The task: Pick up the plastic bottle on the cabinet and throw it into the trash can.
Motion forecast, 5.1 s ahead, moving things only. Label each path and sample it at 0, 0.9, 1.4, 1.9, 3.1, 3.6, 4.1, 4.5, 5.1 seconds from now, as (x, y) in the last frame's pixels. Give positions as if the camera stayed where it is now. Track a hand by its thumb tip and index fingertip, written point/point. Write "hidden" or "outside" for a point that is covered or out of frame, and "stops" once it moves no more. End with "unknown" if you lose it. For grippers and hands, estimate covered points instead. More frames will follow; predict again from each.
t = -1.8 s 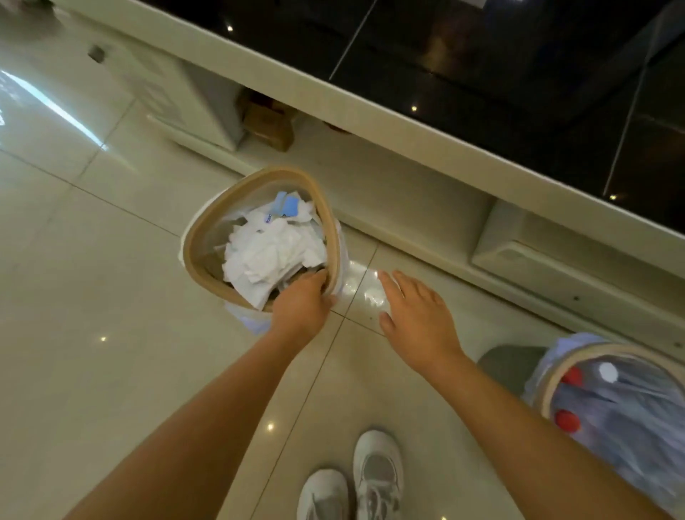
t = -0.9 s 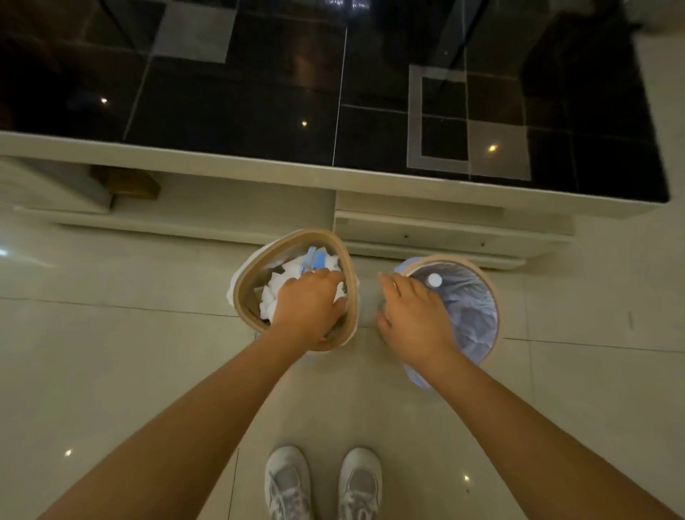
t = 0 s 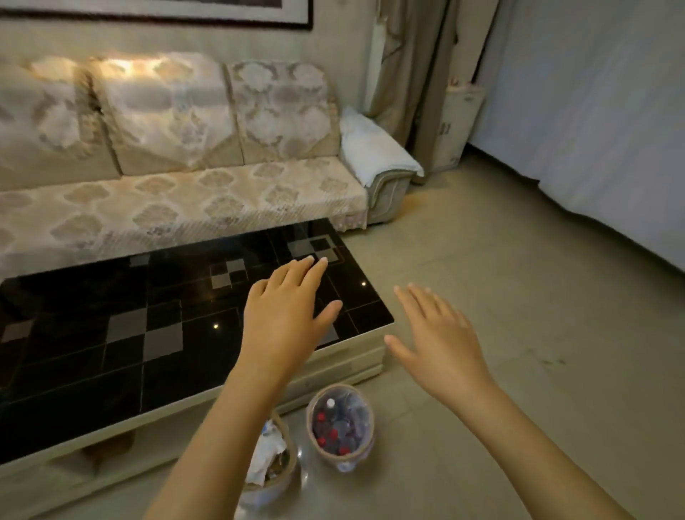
left hand: (340, 295)/(325, 247) (594, 339)/(585, 277) (646, 267)/(625, 228) (626, 172)/(614, 151) (591, 99)/(585, 87) (585, 89)/(579, 79) (562, 81)/(554, 74) (538, 71)/(532, 65) (510, 68)/(504, 63)
right hand: (386, 330)/(398, 277) (674, 387)/outside outside outside (621, 104)/(624, 96) (607, 91)/(609, 85) (579, 80)/(578, 76) (558, 67)/(558, 64) (523, 63)/(521, 59)

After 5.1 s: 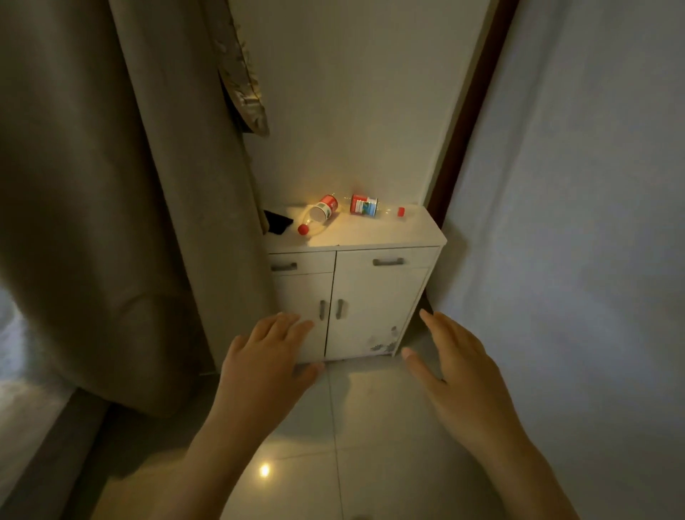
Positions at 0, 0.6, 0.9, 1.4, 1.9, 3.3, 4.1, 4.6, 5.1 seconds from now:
clear plastic bottle with red cap and label: (320, 212) (320, 212) (320, 212) (320, 212) (323, 217) (329, 218) (286, 184) (290, 235) (320, 420)
clear plastic bottle with red cap and label: (372, 208) (372, 208) (372, 208) (372, 208) (367, 208) (372, 222) (327, 181) (316, 205) (310, 334)
left hand: (326, 356)/(317, 306) (343, 222)/(333, 203) (345, 200)/(336, 186) (343, 219)/(330, 202) (336, 217)/(321, 202) (344, 223)/(318, 208) (301, 190)/(264, 165) (302, 223)/(257, 219) (328, 379)/(257, 457)
right hand: (407, 344)/(423, 300) (379, 209)/(387, 193) (371, 189)/(380, 177) (366, 198)/(370, 184) (363, 211)/(362, 195) (361, 225)/(364, 200) (317, 179)/(322, 158) (311, 215)/(291, 184) (314, 360)/(249, 325)

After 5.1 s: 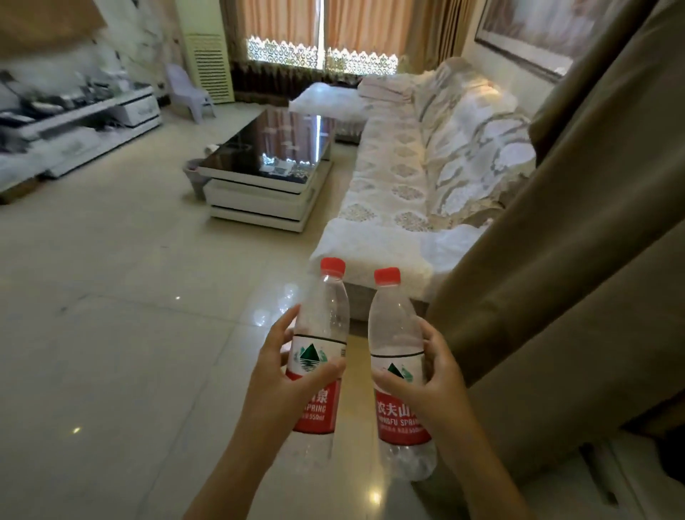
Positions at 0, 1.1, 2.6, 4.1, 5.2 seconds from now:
clear plastic bottle with red cap and label: (318, 362) outside outside (80, 52) (172, 97)
clear plastic bottle with red cap and label: (399, 373) (48, 172) outside (94, 50) (176, 97)
left hand: (342, 363)/(303, 303) outside outside (81, 48)/(83, 45) (169, 98)/(179, 97)
right hand: (372, 373)/(407, 315) (26, 178)/(45, 145) outside (88, 48)/(104, 45) (174, 96)/(185, 96)

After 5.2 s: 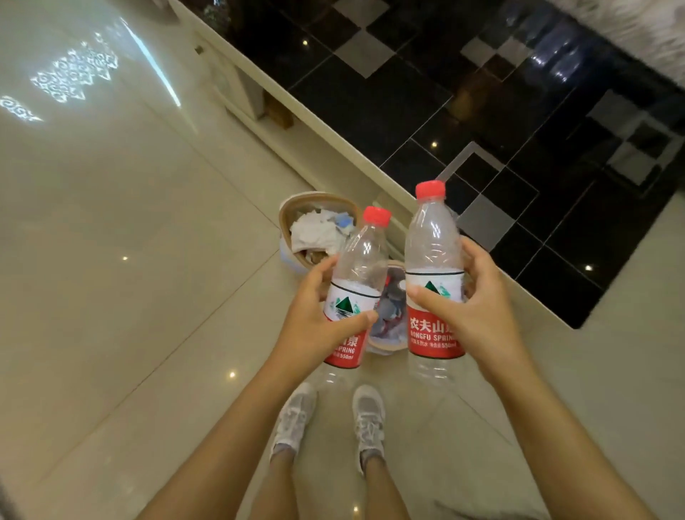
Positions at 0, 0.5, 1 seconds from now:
clear plastic bottle with red cap and label: (354, 298) (365, 296) (388, 296)
clear plastic bottle with red cap and label: (435, 283) (400, 292) (418, 295)
left hand: (374, 319)/(345, 259) (375, 303)/(365, 272) (396, 307)/(388, 278)
right hand: (411, 291)/(450, 234) (385, 293)/(419, 273) (402, 299)/(431, 278)

